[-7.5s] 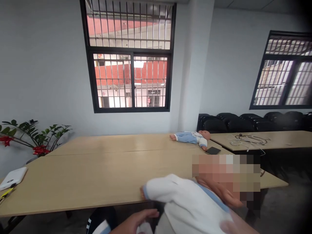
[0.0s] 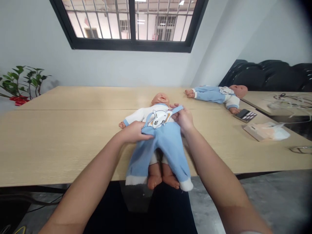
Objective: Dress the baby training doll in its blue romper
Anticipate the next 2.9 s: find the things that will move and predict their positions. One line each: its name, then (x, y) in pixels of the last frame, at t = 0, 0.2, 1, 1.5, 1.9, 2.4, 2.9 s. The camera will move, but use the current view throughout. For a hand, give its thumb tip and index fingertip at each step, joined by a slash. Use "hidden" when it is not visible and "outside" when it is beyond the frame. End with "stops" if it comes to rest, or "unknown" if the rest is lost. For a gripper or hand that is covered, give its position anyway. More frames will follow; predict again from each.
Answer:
blue romper with elephant bib: (161, 142) (160, 131) (167, 134) (169, 128) (166, 128) (172, 133) (173, 131)
left hand: (153, 137)/(149, 132) (149, 121)/(148, 117) (153, 145)/(156, 139) (155, 132)/(159, 120) (156, 125)/(158, 117) (161, 141)/(160, 138) (163, 157)/(168, 124)
right hand: (175, 105)/(175, 105) (173, 105)/(171, 104) (178, 106)/(179, 103) (180, 106)/(180, 103) stops

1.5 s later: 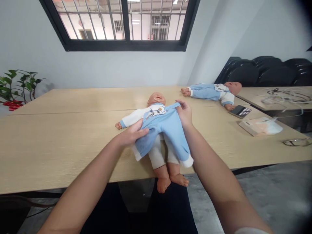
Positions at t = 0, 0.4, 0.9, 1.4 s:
blue romper with elephant bib: (165, 127) (162, 128) (169, 132) (169, 130)
left hand: (150, 132)/(154, 120) (150, 125)/(154, 117) (157, 140)/(157, 137) (158, 156)/(164, 123)

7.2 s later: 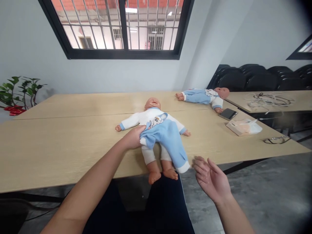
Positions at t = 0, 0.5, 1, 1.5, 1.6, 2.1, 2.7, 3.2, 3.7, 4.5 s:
blue romper with elephant bib: (165, 135) (170, 164) (172, 217) (147, 189) (146, 188) (132, 180) (134, 172) (132, 171) (135, 174) (153, 144)
left hand: (149, 139)/(149, 133) (158, 181)/(162, 182) (160, 221)/(169, 221) (133, 176)/(139, 171) (133, 173)/(136, 169) (125, 154)/(119, 154) (125, 154)/(119, 152) (127, 156)/(123, 145) (132, 162)/(120, 152) (127, 157)/(120, 149)
right hand: (203, 156)/(203, 162) (198, 149)/(198, 151) (146, 157)/(153, 143) (143, 141)/(144, 151) (142, 143)/(143, 150) unknown

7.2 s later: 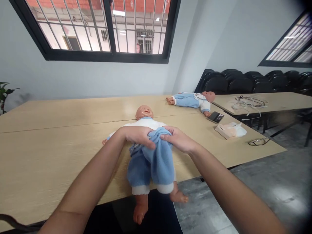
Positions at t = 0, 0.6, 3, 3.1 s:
baby doll in white outfit: (147, 146) (147, 146) (152, 142) (153, 140)
blue romper with elephant bib: (152, 158) (151, 159) (169, 179) (170, 177)
right hand: (158, 136)/(157, 136) (160, 143)/(157, 144) (165, 142)/(170, 133) (162, 145)/(168, 134)

